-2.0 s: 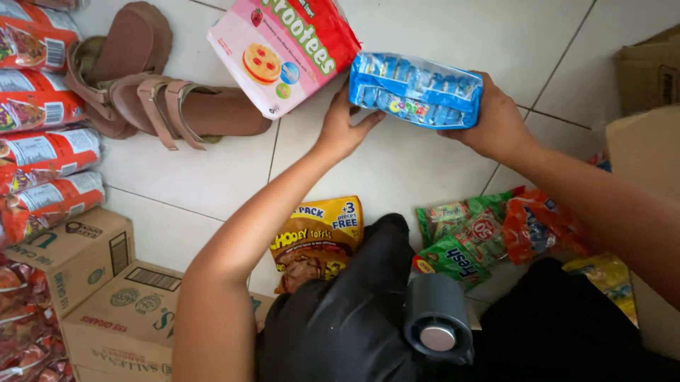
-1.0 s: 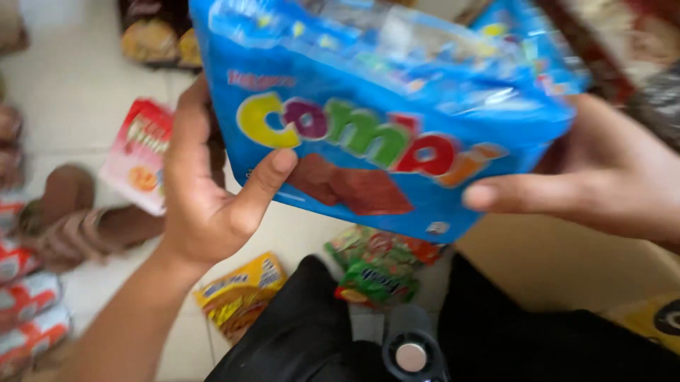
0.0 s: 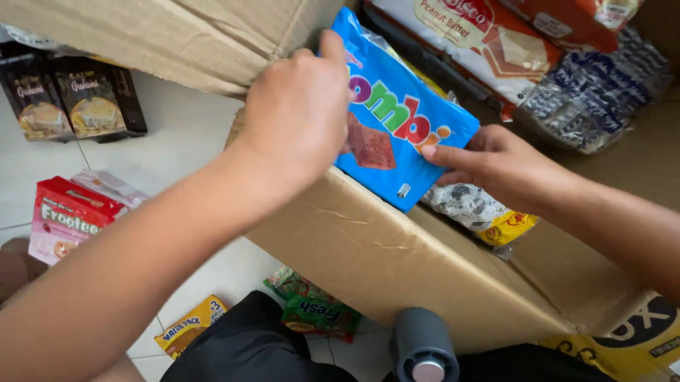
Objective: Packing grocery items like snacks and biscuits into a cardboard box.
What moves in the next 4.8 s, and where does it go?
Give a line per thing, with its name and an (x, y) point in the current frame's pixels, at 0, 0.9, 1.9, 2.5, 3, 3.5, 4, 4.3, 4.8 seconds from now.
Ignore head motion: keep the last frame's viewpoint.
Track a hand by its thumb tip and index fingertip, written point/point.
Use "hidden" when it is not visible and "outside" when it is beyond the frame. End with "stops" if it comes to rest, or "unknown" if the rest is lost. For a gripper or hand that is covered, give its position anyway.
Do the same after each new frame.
blue Combi snack pack: (395, 115) (363, 122) stops
pink Frootees biscuit pack: (72, 221) hidden (142, 214) (223, 236) (203, 240) (189, 270) (478, 230) (486, 124) (529, 198)
left hand: (344, 104)/(320, 59) (30, 217)/(20, 212) (128, 226)/(142, 222) (219, 252)/(220, 246) (195, 257)/(190, 249) (124, 292)/(126, 241) (350, 128)/(325, 97) outside/(398, 7) (521, 132)/(531, 74)
right hand: (429, 151)/(426, 160) (356, 189)/(359, 179) (143, 186)/(164, 184) (248, 207)/(262, 200) (229, 217)/(244, 206) (277, 266)/(267, 203) (588, 257)/(614, 164) (614, 158)/(628, 96) (602, 197)/(598, 159)

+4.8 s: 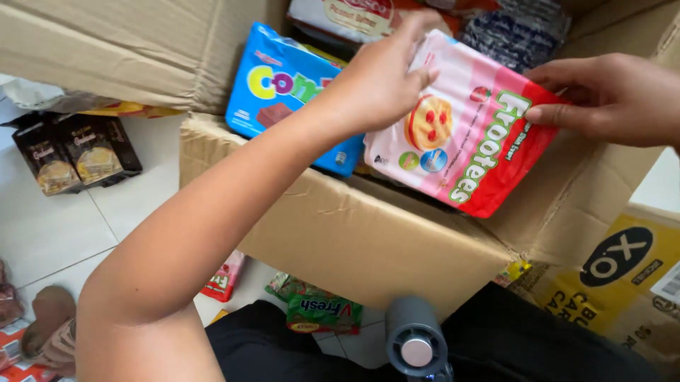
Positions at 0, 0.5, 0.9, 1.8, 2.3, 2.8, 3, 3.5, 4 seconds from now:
pink Frootees biscuit pack: (462, 125) (434, 163) (447, 149) hidden hidden hidden hidden hidden (433, 203)
pink Frootees biscuit pack: (224, 276) (224, 276) (224, 276) (224, 276) (263, 243) (237, 247) (186, 250) (224, 212) (513, 111)
left hand: (436, 67)/(431, 16) (411, 118)/(411, 104) (407, 128)/(411, 98) (156, 248)/(153, 247) (248, 269)/(255, 269) (221, 269)/(226, 270) (170, 273)/(174, 271) (158, 236)/(169, 220) (429, 81)/(413, 75)
right hand: (535, 112)/(529, 82) (494, 134)/(479, 122) (483, 136)/(477, 115) (217, 257)/(222, 245) (270, 226)/(272, 203) (244, 228)/(252, 212) (206, 232)/(213, 211) (301, 178)/(307, 145) (598, 80)/(598, 76)

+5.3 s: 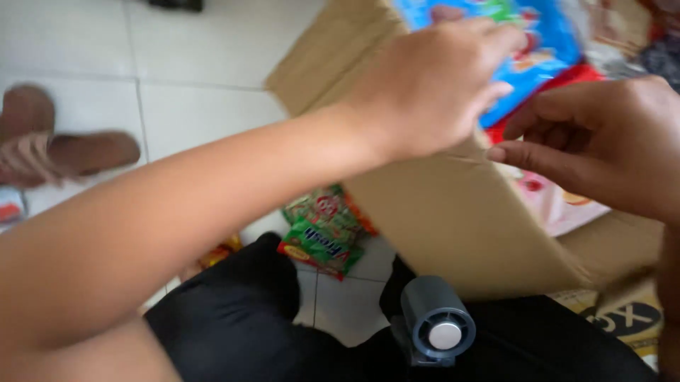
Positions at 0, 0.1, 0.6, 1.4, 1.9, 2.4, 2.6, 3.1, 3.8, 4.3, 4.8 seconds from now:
yellow Chooey Toffee bag: (211, 281) (211, 281) (211, 281) (245, 237) (243, 189) (248, 168) (265, 139) (508, 64) outside outside outside
left hand: (493, 91)/(508, 50) (408, 84)/(409, 46) (186, 183)/(156, 175) (237, 215)/(234, 212) (221, 191)/(207, 213) (221, 188)/(225, 188) (219, 156)/(224, 144) (359, 58)/outside outside outside outside
right hand: (508, 157)/(512, 143) (458, 160)/(462, 150) (254, 181)/(256, 169) (255, 190)/(251, 177) (245, 145)/(252, 131) (284, 155)/(291, 145) (323, 129)/(334, 126) (571, 116)/(562, 97) outside (658, 64)/outside (635, 59)/outside

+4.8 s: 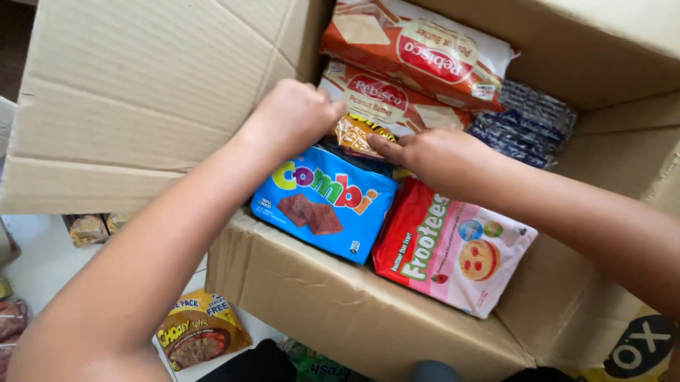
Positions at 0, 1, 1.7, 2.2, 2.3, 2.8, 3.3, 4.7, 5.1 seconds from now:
yellow Chooey Toffee bag: (363, 136) (250, 307) hidden hidden hidden hidden hidden hidden hidden
yellow Chooey Toffee bag: (200, 331) (200, 331) (231, 329) (233, 329) (221, 329) (187, 347) (329, 276) (363, 184) (363, 184)
white Rebisco crackers pack: hidden hidden hidden hidden hidden hidden outside outside (27, 238)
left hand: (324, 108)/(322, 108) (147, 329)/(133, 286) (222, 345)/(204, 347) (207, 334)/(206, 331) (196, 338)/(195, 329) outside/(112, 362) (150, 219)/(156, 214) (223, 273)/(217, 260) (150, 218)/(129, 203)
right hand: (425, 156)/(370, 132) (251, 295)/(239, 276) (243, 317)/(238, 304) (260, 322)/(253, 306) (254, 323)/(245, 306) (325, 322)/(305, 274) (479, 283)/(482, 216) (391, 275)/(418, 267) (221, 237)/(222, 200)

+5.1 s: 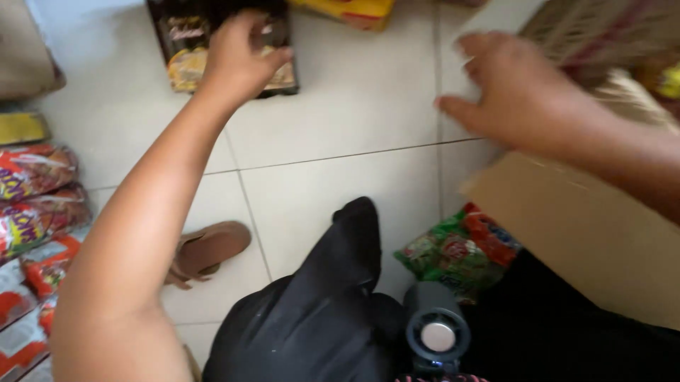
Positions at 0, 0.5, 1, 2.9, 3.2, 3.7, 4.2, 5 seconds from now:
left hand: (289, 52)/(263, 20) (349, 41)/(336, 6) (373, 90)/outside outside outside outside (563, 168)/(514, 135) (301, 34)/outside
right hand: (447, 105)/(461, 55) (432, 29)/(442, 13) (470, 82)/outside outside outside outside outside (357, 41)/outside

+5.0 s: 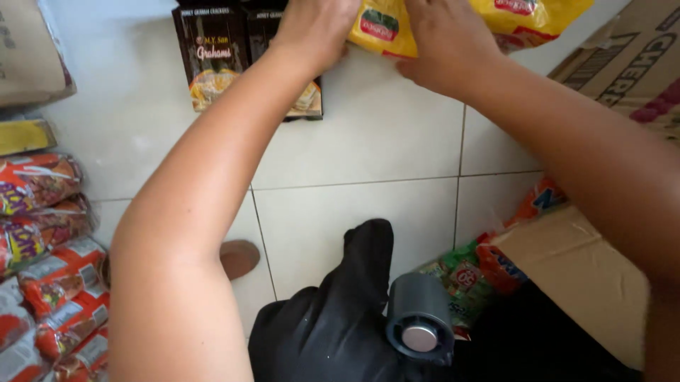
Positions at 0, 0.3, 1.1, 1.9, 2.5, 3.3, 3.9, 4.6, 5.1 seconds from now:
yellow Rebisco crackers pack: (382, 27) (378, 37) outside outside outside outside hidden hidden hidden
pair of black Grahams cracker packs: (244, 58) (244, 58) (244, 58) (244, 58) (244, 58) (244, 58) (244, 58) (262, 61) (327, 105)
left hand: (341, 43)/(352, 4) (341, 40)/(361, 4) outside/(637, 287) outside outside outside (322, 119)/(298, 93) (257, 74)/(196, 45) (319, 147)/(272, 111)
right hand: (403, 64)/(410, 2) (396, 77)/(405, 5) (589, 378)/(662, 262) outside outside outside (548, 238)/(536, 212) (312, 65)/(325, 54) (367, 103)/(388, 90)

